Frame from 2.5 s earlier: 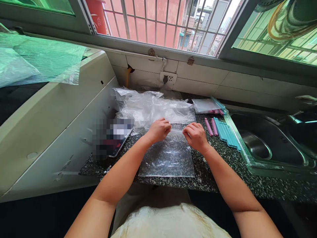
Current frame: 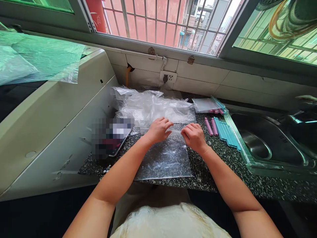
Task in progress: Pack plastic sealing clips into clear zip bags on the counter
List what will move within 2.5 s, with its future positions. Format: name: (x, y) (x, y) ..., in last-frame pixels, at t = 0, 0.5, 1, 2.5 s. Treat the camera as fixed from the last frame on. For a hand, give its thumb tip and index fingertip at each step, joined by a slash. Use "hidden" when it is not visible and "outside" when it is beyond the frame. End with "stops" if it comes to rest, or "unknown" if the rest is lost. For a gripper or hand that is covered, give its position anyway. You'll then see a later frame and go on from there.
clear plastic zip bag: (165, 154) (165, 155) (165, 154) (171, 148)
left hand: (170, 130)/(171, 128) (172, 129)/(170, 133) (170, 127)/(169, 131) (166, 123)/(163, 126)
right hand: (181, 131)/(182, 134) (180, 132)/(181, 134) (183, 130)/(184, 133) (190, 126)/(190, 130)

